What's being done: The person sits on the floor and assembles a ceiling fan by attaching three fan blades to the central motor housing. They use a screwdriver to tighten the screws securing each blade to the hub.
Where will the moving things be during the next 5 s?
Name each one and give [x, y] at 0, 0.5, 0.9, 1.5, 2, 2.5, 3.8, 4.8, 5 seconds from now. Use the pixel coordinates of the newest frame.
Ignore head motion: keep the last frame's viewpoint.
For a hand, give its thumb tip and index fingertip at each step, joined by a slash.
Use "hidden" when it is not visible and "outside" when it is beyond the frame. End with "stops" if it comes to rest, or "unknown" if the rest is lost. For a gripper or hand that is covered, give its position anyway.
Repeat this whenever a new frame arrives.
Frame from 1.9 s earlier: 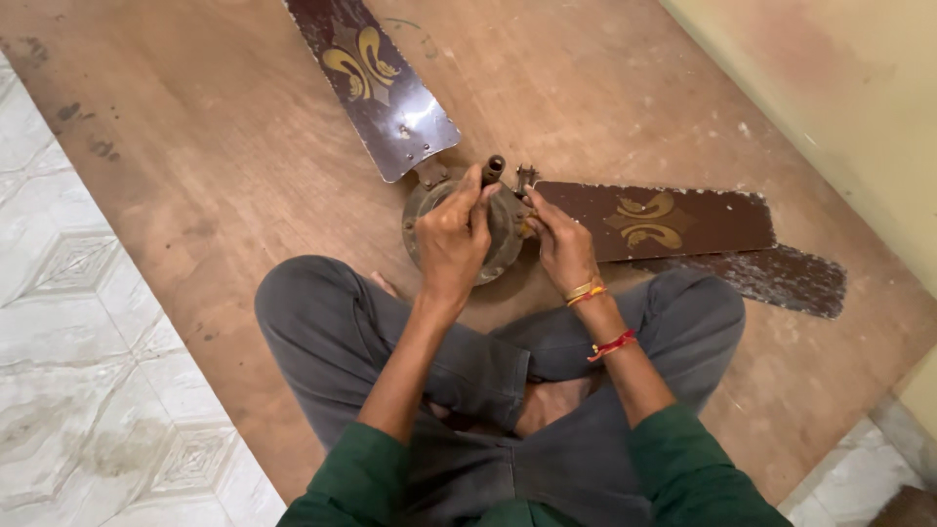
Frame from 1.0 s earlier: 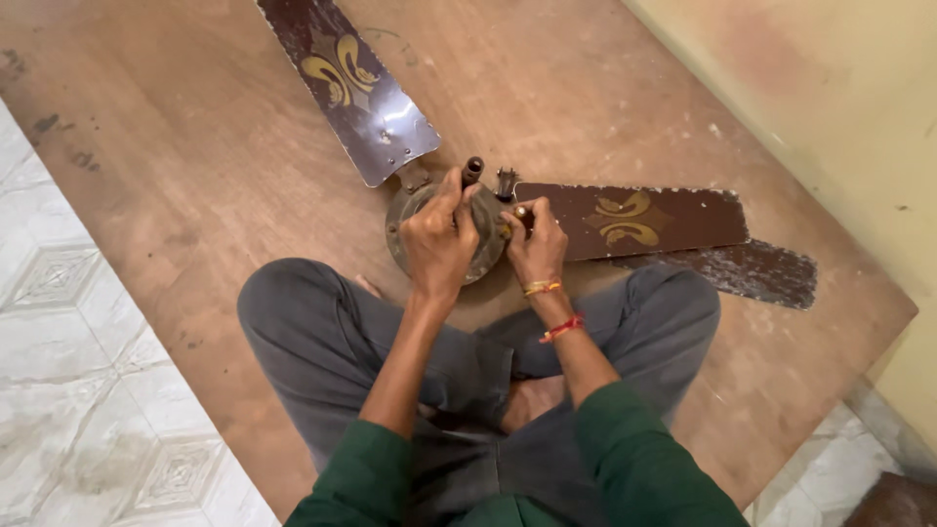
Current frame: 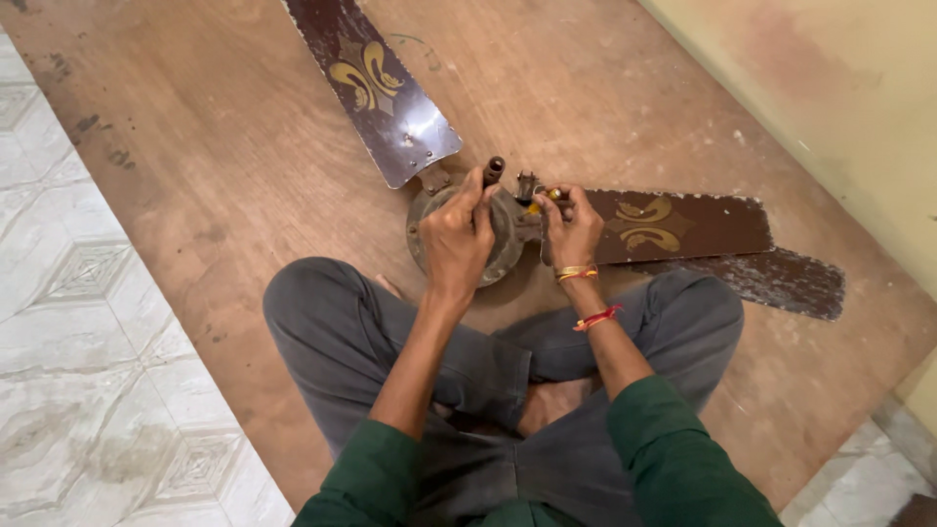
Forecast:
small yellow screwdriver: [545, 199] [541, 198] [537, 199] [526, 203] [532, 201] [535, 201] [535, 198] [522, 209] hidden
right hand: [539, 193]/[549, 189] [534, 196]/[550, 191] [532, 193]/[548, 187] [531, 194]/[530, 161] [530, 198]/[537, 172] [528, 197]/[535, 171] [537, 195]/[539, 170] [526, 201]/[529, 190] [528, 198]/[529, 200]

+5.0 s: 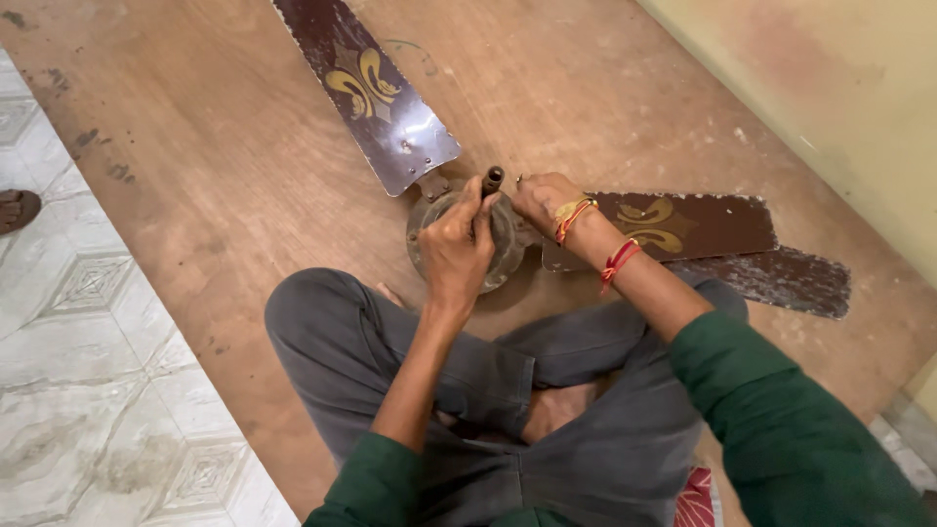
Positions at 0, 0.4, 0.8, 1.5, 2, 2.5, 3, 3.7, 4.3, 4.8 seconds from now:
brown ceiling fan motor with downrod and two blades: [467, 237] [467, 233] [466, 236] [464, 241] [463, 241] [467, 246] [481, 248] [486, 256] [471, 241] [469, 246]
small yellow screwdriver: hidden hidden hidden hidden hidden hidden [569, 217] [579, 275] [563, 266] [526, 284]
left hand: [490, 198]/[478, 175] [487, 197]/[477, 174] [489, 196]/[478, 175] [485, 199]/[477, 180] [485, 198]/[475, 174] [486, 199]/[480, 178] [497, 199]/[484, 176] [518, 172]/[482, 118] [468, 189]/[463, 168] [469, 182]/[462, 163]
right hand: [530, 205]/[531, 207] [528, 222]/[536, 217] [525, 219]/[531, 217] [535, 223]/[539, 222] [521, 215]/[528, 208] [522, 205]/[530, 202] [577, 214]/[562, 235] [557, 260]/[552, 271] [548, 256]/[532, 263] [503, 281]/[511, 297]

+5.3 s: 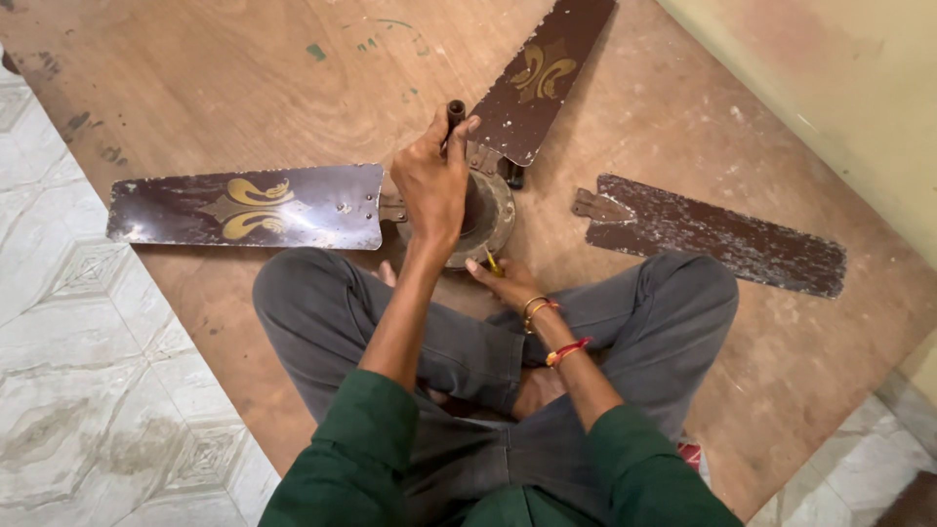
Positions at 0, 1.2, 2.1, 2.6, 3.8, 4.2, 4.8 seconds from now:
brown ceiling fan motor with downrod and two blades: [460, 217] [469, 213] [481, 196] [470, 204] stops
small yellow screwdriver: [493, 265] [511, 259] [520, 254] [534, 243] [590, 208] [550, 234] [549, 218]
left hand: [464, 122]/[457, 108] [481, 141]/[468, 113] [474, 134]/[457, 105] [465, 127]/[453, 100] [472, 133]/[460, 108] stops
right hand: [470, 265]/[485, 280] [483, 256]/[495, 267] [503, 246]/[507, 263] [507, 247]/[517, 262] [575, 221]/[588, 215] [554, 250]/[553, 221] [553, 220]/[563, 201]

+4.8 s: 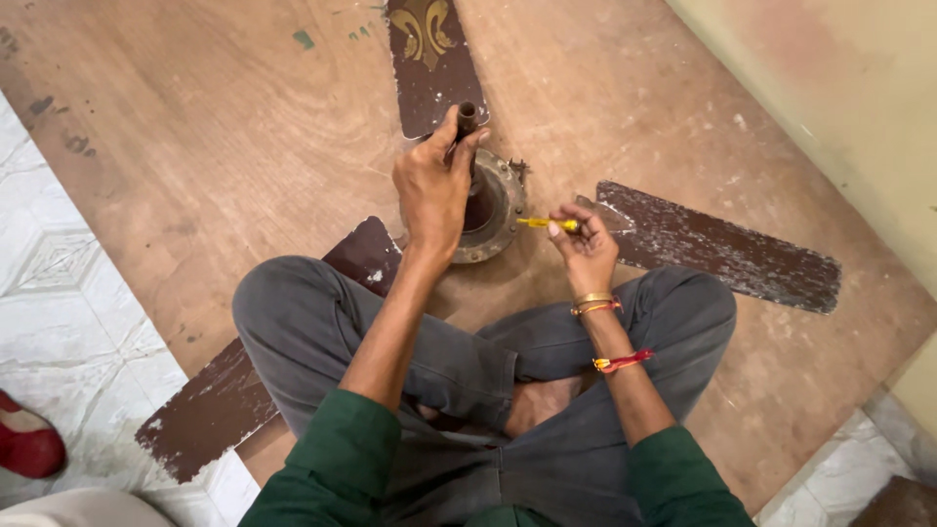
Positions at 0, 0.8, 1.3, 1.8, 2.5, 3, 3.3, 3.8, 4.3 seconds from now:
small yellow screwdriver: [549, 224] [543, 216] [524, 215] [520, 210] [525, 212] [520, 213] [520, 211] [519, 207] [535, 201]
right hand: [553, 227]/[564, 207] [554, 216]/[559, 196] [522, 210]/[530, 194] [530, 206]/[519, 180] [518, 210]/[522, 186] [513, 202]/[513, 181] [523, 204]/[514, 179] [521, 205]/[512, 179] [542, 196]/[546, 163]

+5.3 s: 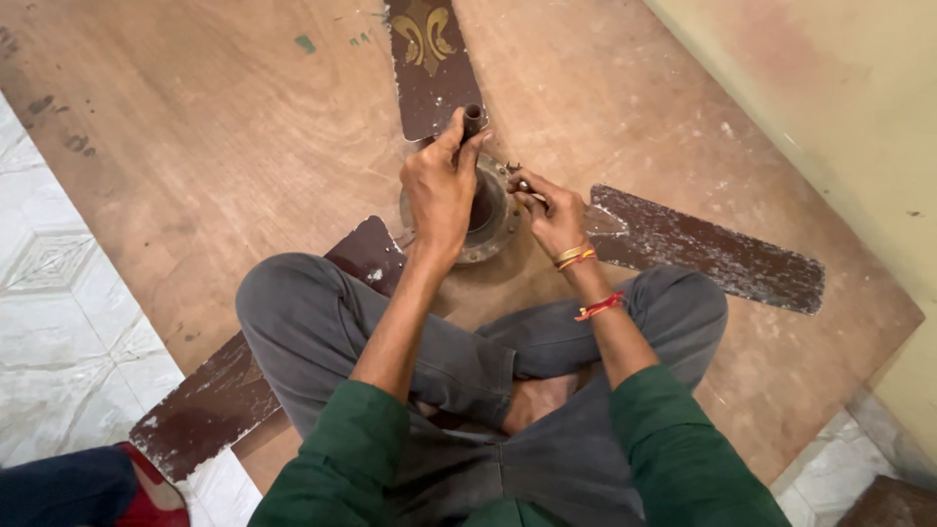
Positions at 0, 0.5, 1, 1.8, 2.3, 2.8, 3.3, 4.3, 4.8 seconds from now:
brown ceiling fan motor with downrod and two blades: [463, 206] [463, 206] [464, 208] [461, 208] [472, 204] stops
small yellow screwdriver: [520, 196] [528, 190] [523, 193] [526, 193] [544, 235] [525, 231] stops
right hand: [525, 192]/[513, 172] [525, 187]/[532, 149] [523, 184]/[516, 159] [530, 183]/[532, 152] [522, 236]/[539, 233] [515, 231]/[514, 216] [510, 231]/[520, 217] [505, 230]/[516, 223] [512, 230]/[513, 220]

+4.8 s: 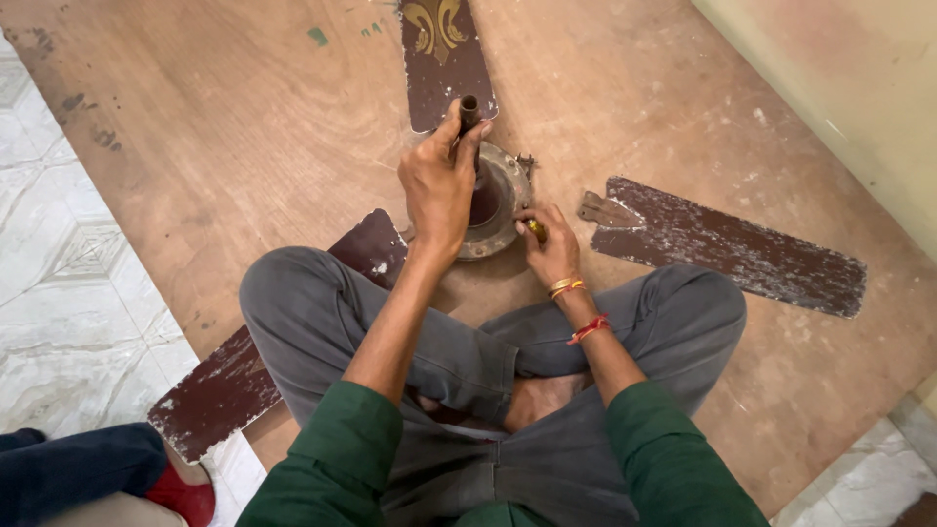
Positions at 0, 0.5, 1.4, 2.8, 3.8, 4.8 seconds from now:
right hand: [518, 225]/[519, 214] [518, 225]/[518, 213] [514, 229]/[530, 218] [516, 213]/[530, 208] [528, 208]/[538, 201] [528, 208]/[538, 204]

